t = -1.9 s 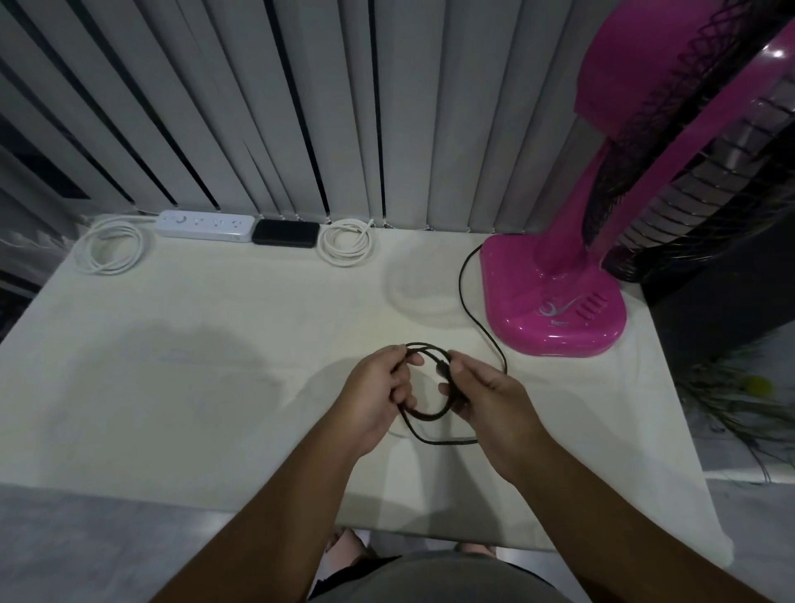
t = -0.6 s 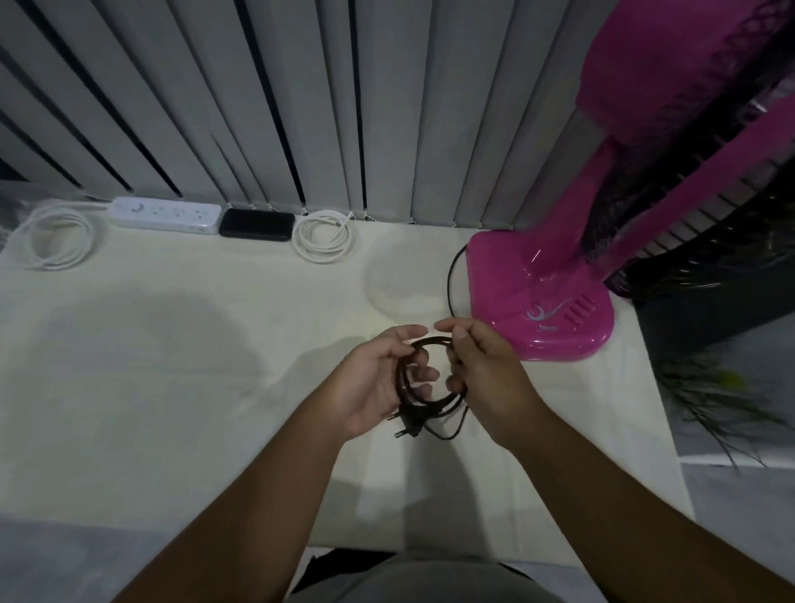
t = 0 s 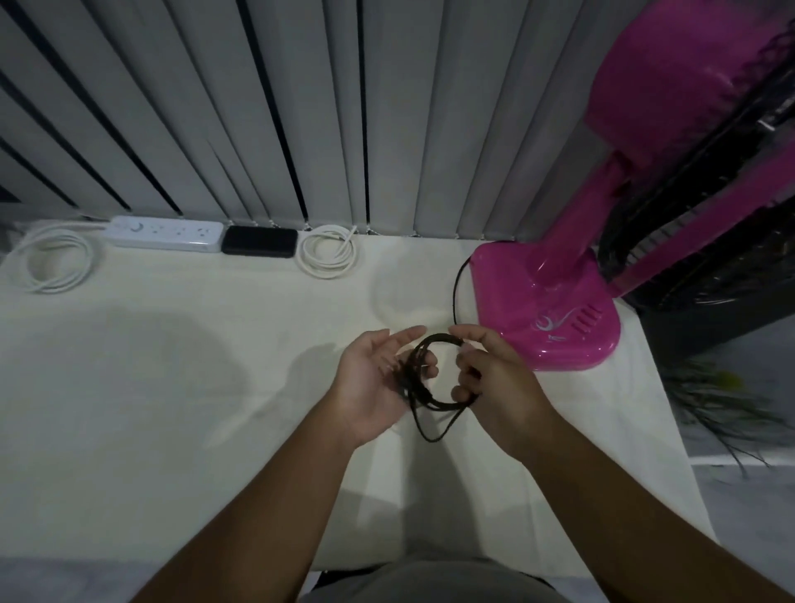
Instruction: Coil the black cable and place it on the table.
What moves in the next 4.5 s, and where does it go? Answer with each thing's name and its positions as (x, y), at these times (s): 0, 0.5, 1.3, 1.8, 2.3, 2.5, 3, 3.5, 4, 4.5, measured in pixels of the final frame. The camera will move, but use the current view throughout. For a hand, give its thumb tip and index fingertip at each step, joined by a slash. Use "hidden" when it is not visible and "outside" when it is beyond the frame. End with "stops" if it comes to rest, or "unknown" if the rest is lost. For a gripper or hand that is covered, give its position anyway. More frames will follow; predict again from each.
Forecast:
black power cable with plug: (437, 375) (439, 376) (445, 383) (443, 367) (435, 360) (433, 361) (442, 362) (428, 365) (441, 350) (445, 336)
left hand: (399, 338)/(432, 337) (415, 370)/(431, 362) (438, 393)/(444, 380) (437, 348)/(438, 338) (397, 305)/(409, 313) (389, 304)/(404, 322) (427, 357)/(438, 347) (400, 344)/(417, 328) (424, 345)/(438, 341) (414, 319)/(429, 308)
right hand: (462, 356)/(448, 333) (461, 376)/(455, 350) (457, 367)/(466, 371) (457, 353)/(447, 348) (450, 349)/(441, 350) (458, 335)/(447, 349) (464, 340)/(449, 353) (439, 358)/(440, 307) (450, 342)/(440, 344) (441, 341)/(464, 321)

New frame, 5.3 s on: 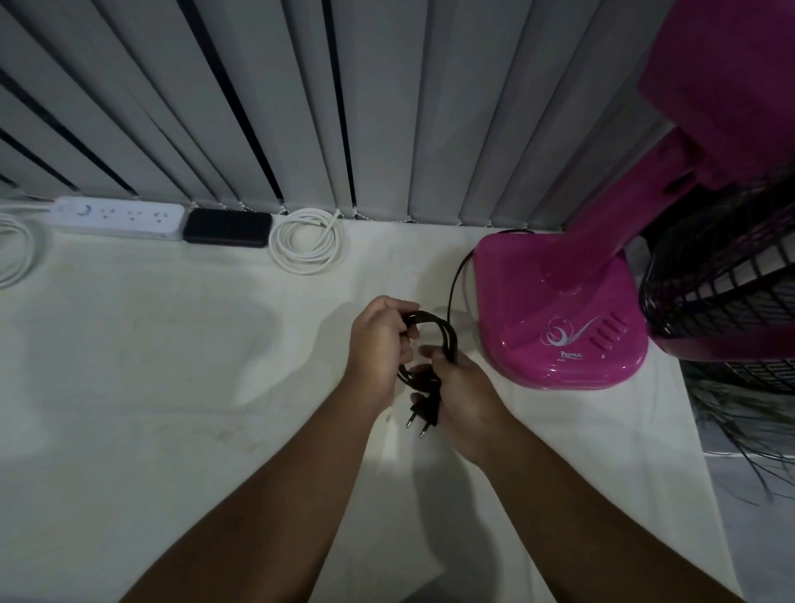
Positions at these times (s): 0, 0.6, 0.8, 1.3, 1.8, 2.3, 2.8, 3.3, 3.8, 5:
black power cable with plug: (427, 354) (424, 350) (428, 341) (425, 326) (429, 317) (437, 302) (424, 296) (426, 308) (423, 300) (417, 297)
left hand: (398, 331)/(419, 315) (389, 332)/(408, 319) (402, 324)/(420, 311) (420, 366)/(436, 364) (407, 310)/(415, 316) (400, 331)/(395, 321) (383, 286)/(404, 305) (425, 310)/(426, 314) (420, 285)/(413, 275) (396, 293)/(386, 295)
right hand: (434, 354)/(420, 354) (425, 359)/(419, 363) (429, 339)/(422, 340) (426, 341)/(421, 340) (434, 323)/(425, 326) (457, 301)/(452, 300) (447, 293)/(435, 297) (448, 292)/(438, 299) (444, 293)/(431, 302) (427, 306)/(459, 288)

